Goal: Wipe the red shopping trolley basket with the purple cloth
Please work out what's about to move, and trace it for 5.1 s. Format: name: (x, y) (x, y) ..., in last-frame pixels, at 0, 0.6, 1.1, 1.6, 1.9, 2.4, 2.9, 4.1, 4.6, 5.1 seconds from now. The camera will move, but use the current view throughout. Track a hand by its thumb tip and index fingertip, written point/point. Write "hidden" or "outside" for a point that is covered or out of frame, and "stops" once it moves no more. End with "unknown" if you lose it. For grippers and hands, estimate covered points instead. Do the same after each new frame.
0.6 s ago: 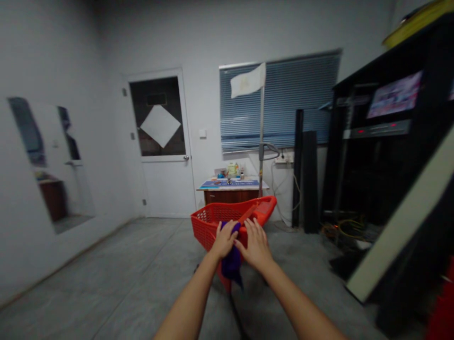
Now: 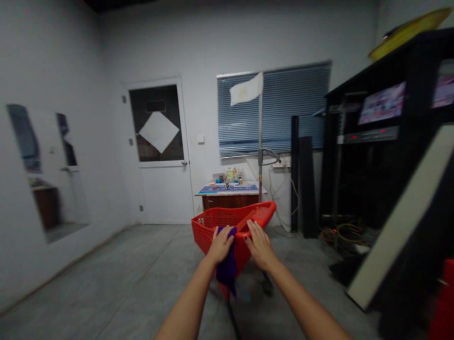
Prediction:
red shopping trolley: (231, 233) (232, 234) (235, 236) (235, 235) (236, 235) (240, 235) (240, 237) (243, 240) stops
purple cloth: (226, 260) (229, 262) (228, 263) (226, 259) (224, 259) (219, 257) (214, 254) (216, 254) (218, 248) (220, 249)
right hand: (245, 236)/(247, 222) (249, 234)/(250, 222) (247, 236)/(248, 224) (243, 234)/(245, 222) (239, 235)/(240, 222) (246, 234)/(245, 220) (244, 234)/(243, 221) (241, 237)/(238, 223) stops

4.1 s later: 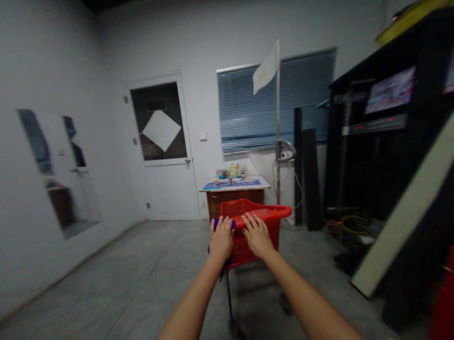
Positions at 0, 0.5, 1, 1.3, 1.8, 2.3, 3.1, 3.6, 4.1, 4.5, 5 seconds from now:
purple cloth: (222, 246) (223, 240) (226, 241) (222, 246) (220, 251) (220, 249) (219, 240) (225, 236) (222, 240) (223, 240) (231, 239)
left hand: (232, 229)/(234, 219) (233, 228)/(235, 218) (235, 228)/(236, 219) (232, 228)/(234, 220) (229, 225)/(230, 218) (228, 224)/(228, 216) (228, 218)/(229, 213) (230, 214)/(232, 210) (229, 214)/(229, 211) (231, 214)/(231, 213) (238, 215)/(238, 210)
right hand: (245, 229)/(243, 216) (243, 228)/(241, 216) (242, 229)/(242, 217) (249, 223)/(248, 212) (242, 224)/(241, 215) (240, 223)/(241, 214) (238, 221)/(240, 212) (239, 218)/(241, 210) (240, 219)/(242, 211) (241, 220)/(242, 211) (252, 222)/(251, 211)

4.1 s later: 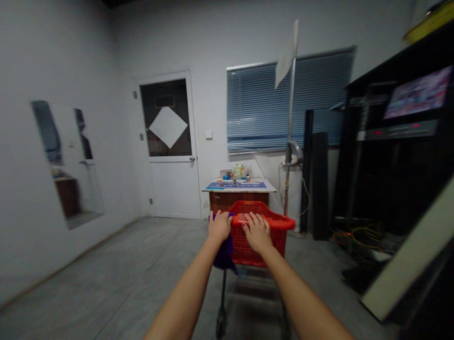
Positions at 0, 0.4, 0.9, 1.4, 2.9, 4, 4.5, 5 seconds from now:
purple cloth: (223, 246) (225, 245) (234, 245) (232, 247) (239, 239) (236, 237) stops
left hand: (232, 218)/(233, 214) (234, 217)/(234, 216) (242, 219)/(242, 214) (240, 219)/(241, 213) (250, 211)/(249, 212) (246, 214)/(246, 211) (246, 213)/(246, 210) (241, 211)/(240, 209)
right hand: (244, 224)/(246, 215) (245, 225)/(246, 215) (257, 228)/(256, 216) (254, 228)/(254, 216) (253, 227)/(253, 215) (261, 227)/(261, 214) (259, 227)/(259, 215) (272, 223)/(271, 213)

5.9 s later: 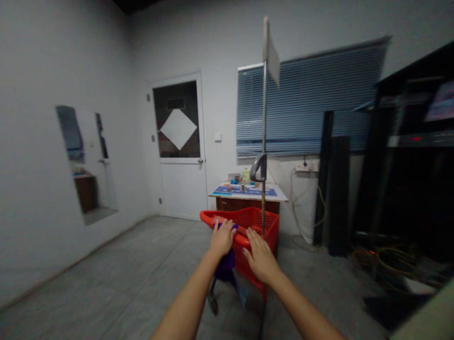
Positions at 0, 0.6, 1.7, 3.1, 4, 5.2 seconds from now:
red shopping trolley: (243, 245) (244, 245) (243, 246) (245, 251) (246, 253) (256, 256)
purple cloth: (226, 255) (228, 258) (224, 257) (218, 263) (212, 267) (205, 260)
left hand: (236, 229)/(237, 224) (236, 234)/(238, 227) (235, 233)/(237, 226) (230, 233)/(233, 227) (218, 238)/(223, 229) (217, 244)/(220, 235)
right hand: (246, 249)/(246, 231) (244, 250)/(245, 232) (244, 251)/(246, 233) (238, 258)/(241, 235) (237, 249)/(244, 236) (229, 251)/(235, 238)

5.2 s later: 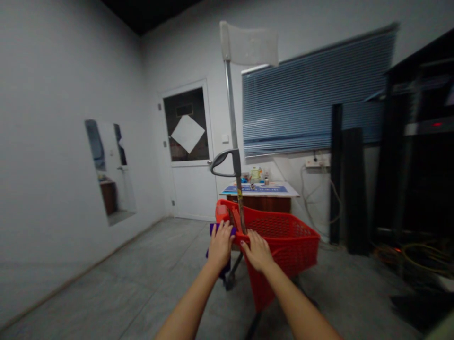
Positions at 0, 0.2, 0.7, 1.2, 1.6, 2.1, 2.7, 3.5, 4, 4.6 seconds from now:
red shopping trolley: (270, 246) (271, 246) (272, 247) (271, 246) (276, 252) (282, 258) stops
left hand: (231, 235)/(234, 226) (227, 231)/(228, 224) (232, 235)/(234, 227) (233, 238)/(236, 228) (226, 233)/(228, 225) (224, 234)/(226, 225) (240, 242)/(246, 232) stops
right hand: (242, 241)/(248, 230) (242, 241)/(247, 230) (243, 241)/(247, 230) (243, 240)/(246, 230) (239, 241)/(243, 231) (246, 248)/(251, 236) (248, 250)/(250, 238) (253, 252)/(255, 241) stops

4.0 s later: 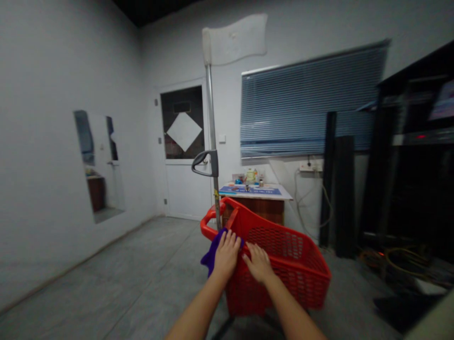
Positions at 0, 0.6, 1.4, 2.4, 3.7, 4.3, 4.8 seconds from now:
left hand: (235, 246)/(239, 238) (234, 246)/(239, 238) (233, 246)/(236, 237) (223, 254)/(235, 239) (231, 256)/(241, 242) (236, 254)/(240, 243) (230, 250)/(233, 240)
right hand: (245, 254)/(247, 243) (246, 252)/(248, 241) (248, 264)/(249, 246) (244, 267)/(247, 247) (248, 272)/(252, 251) (247, 276)/(251, 251) (244, 276)/(248, 252)

